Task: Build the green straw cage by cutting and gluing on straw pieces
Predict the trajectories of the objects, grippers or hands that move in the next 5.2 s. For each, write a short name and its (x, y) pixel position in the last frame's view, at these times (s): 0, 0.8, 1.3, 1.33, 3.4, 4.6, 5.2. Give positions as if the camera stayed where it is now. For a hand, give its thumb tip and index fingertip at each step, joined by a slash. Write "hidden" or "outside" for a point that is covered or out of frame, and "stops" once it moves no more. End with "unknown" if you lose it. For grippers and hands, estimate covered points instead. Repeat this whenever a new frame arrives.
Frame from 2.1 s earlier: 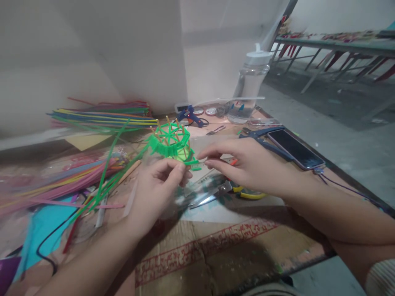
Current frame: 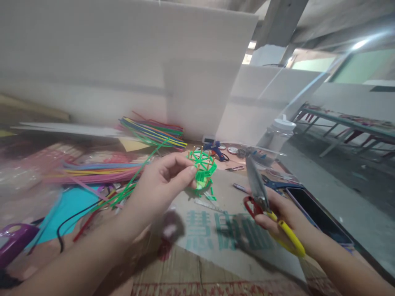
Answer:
scissors with red and yellow handles: (267, 210) (229, 196) (230, 198) (230, 198) (221, 234) stops
short green straw piece: hidden hidden hidden hidden (213, 225) (225, 196) (223, 200)
left hand: (196, 169)/(194, 174) (204, 186)/(205, 190) (205, 188)/(209, 192) (206, 188)/(209, 192) (197, 208)/(196, 210) (223, 205)/(221, 206) (223, 208)/(225, 212)
right hand: (249, 217)/(250, 210) (220, 212)/(223, 191) (218, 213)/(224, 197) (218, 214)/(224, 198) (219, 222)/(218, 230) (231, 197)/(230, 201) (230, 201)/(222, 201)

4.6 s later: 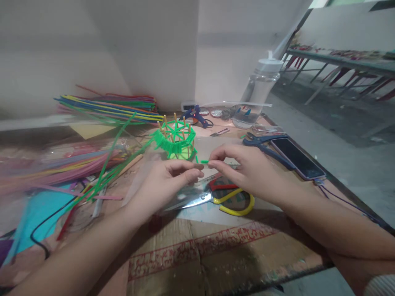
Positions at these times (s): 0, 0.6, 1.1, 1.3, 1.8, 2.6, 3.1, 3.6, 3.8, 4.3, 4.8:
blue hot glue gun: (196, 115) (196, 115) (196, 115) (196, 115) (196, 115) (196, 115) (196, 115) (196, 115) (195, 113) (202, 103) (229, 127)
short green straw piece: (204, 163) (202, 167) (201, 168) (202, 168) (209, 167) (202, 155) (195, 166) stops
short green straw piece: hidden hidden hidden hidden (198, 168) (189, 177) (185, 182) stops
left hand: (203, 172)/(203, 173) (203, 175)/(206, 178) (203, 175)/(206, 178) (203, 175)/(206, 177) (202, 174)/(202, 181) (184, 172)/(180, 178) (176, 144)/(173, 132) (181, 145)/(178, 149) (181, 150)/(180, 146) (184, 150)/(181, 149) (179, 148)/(179, 148)
right hand: (210, 162)/(210, 166) (208, 166)/(201, 168) (209, 168)/(200, 168) (209, 167)/(201, 168) (214, 163)/(201, 168) (206, 157)/(206, 160) (203, 155)/(203, 160) (207, 125)/(208, 117) (198, 123)/(197, 114) (202, 112)/(205, 110) (220, 142)/(220, 145)

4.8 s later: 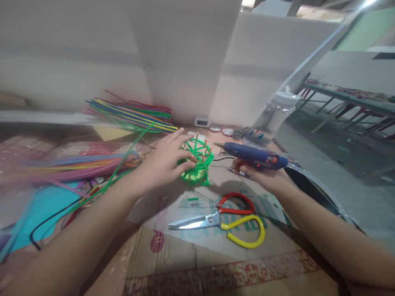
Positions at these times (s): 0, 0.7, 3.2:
blue hot glue gun: (253, 157) (237, 173) hidden
right hand: (237, 166)/(234, 168) (222, 179)/(230, 178) unknown

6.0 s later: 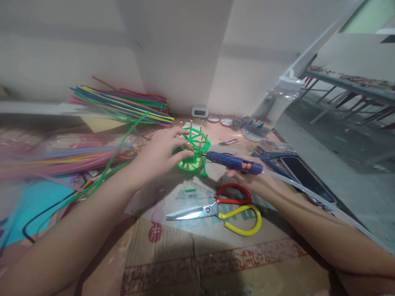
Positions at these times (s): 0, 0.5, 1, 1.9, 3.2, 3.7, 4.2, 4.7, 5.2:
green straw cage: (193, 151) (192, 152) (193, 151) (193, 151) (191, 151) (185, 148) stops
blue hot glue gun: (235, 164) (235, 165) (236, 163) (234, 165) (241, 162) (216, 116) (209, 123) stops
left hand: (193, 153)/(191, 153) (193, 153)/(191, 153) (193, 153)/(191, 154) (194, 153)/(191, 153) (193, 153)/(191, 153) (185, 148)/(184, 149) (184, 149)/(182, 149) (186, 150)/(184, 150) (185, 151)/(184, 151)
right hand: (220, 172)/(225, 170) (222, 173)/(228, 170) (218, 173)/(233, 171) (221, 175)/(230, 171) (230, 171)/(232, 167) (211, 125)/(213, 124) (210, 134)/(212, 128) (205, 178)/(204, 179) (208, 170)/(203, 169)

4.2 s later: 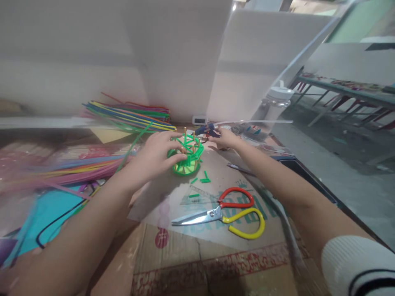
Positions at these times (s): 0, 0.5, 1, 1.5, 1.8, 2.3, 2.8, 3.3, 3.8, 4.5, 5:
short green straw piece: (205, 181) (204, 183) (207, 174) (202, 163) (197, 160) (195, 161) (195, 161) hidden hidden hidden hidden
left hand: (187, 155)/(185, 155) (189, 156)/(186, 156) (188, 158)/(187, 158) (189, 158)/(187, 157) (190, 157)/(188, 158) (190, 158)/(190, 158) (191, 158)/(190, 158) (191, 159)/(191, 157) (192, 159)/(191, 159) (190, 157)/(193, 152) (191, 157)/(192, 155)
right hand: (210, 141)/(212, 135) (207, 183)/(206, 184) (210, 175)/(206, 174) (201, 166)/(205, 172) (195, 161)/(199, 169) (192, 162)/(196, 170) (199, 163)/(201, 162) (195, 166)/(192, 160) (195, 167)/(193, 159) (195, 165)/(197, 173) (188, 168)/(191, 171)

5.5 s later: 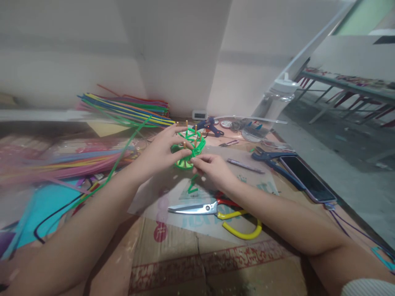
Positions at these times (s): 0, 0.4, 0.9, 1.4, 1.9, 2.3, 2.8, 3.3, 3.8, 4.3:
left hand: (191, 151)/(190, 152) (192, 150)/(186, 154) (192, 150)/(188, 154) (178, 131)/(179, 133) (171, 128)/(170, 136) (180, 139)/(180, 138) (192, 153)/(188, 154) (192, 153)/(192, 153) (165, 123)/(168, 134) (176, 134)/(175, 139)
right hand: (189, 160)/(192, 168) (189, 159)/(191, 170) (191, 156)/(193, 173) (205, 158)/(210, 167) (214, 152)/(217, 157) (210, 153)/(213, 161) (197, 162)/(195, 165) (198, 162)/(198, 165) (208, 155)/(209, 163) (214, 134)/(214, 128)

